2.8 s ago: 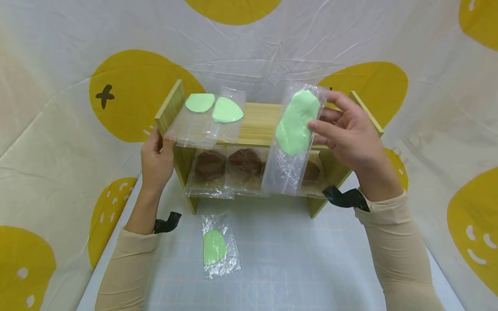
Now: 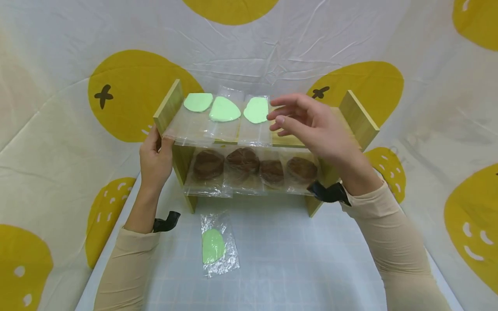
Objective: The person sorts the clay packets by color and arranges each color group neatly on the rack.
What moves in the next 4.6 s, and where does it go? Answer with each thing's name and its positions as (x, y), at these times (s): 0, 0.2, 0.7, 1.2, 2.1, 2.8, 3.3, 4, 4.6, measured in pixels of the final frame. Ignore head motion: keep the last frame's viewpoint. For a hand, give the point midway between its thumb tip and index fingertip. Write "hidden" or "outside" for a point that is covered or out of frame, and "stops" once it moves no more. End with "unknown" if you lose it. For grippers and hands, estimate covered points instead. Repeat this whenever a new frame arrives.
wide green clay packet: (216, 245) (216, 245) (216, 245) (216, 245) (216, 245) (216, 245) (217, 242) (221, 238) (223, 236)
right hand: (273, 114) (271, 144) (258, 193) (243, 223) (231, 209) (226, 218) (226, 222) (227, 215) (229, 224)

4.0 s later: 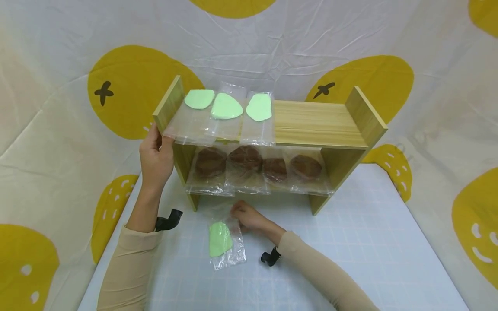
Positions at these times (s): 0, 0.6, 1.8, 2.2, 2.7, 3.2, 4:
wide green clay packet: (223, 238) (224, 236) (229, 237) (240, 236) (257, 243) (272, 243) (318, 187)
right hand: (230, 214) (231, 222) (235, 229) (248, 229) (265, 233) (283, 232) (340, 181)

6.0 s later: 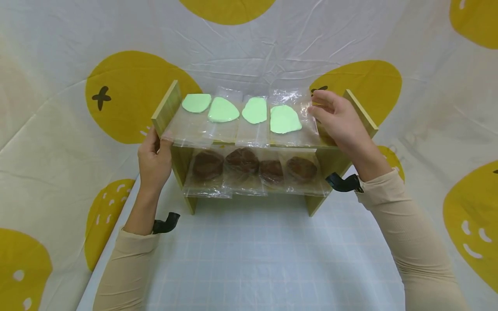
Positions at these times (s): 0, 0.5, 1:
left hand: (167, 125) (166, 125) (162, 136)
right hand: (311, 98) (318, 104) (324, 139)

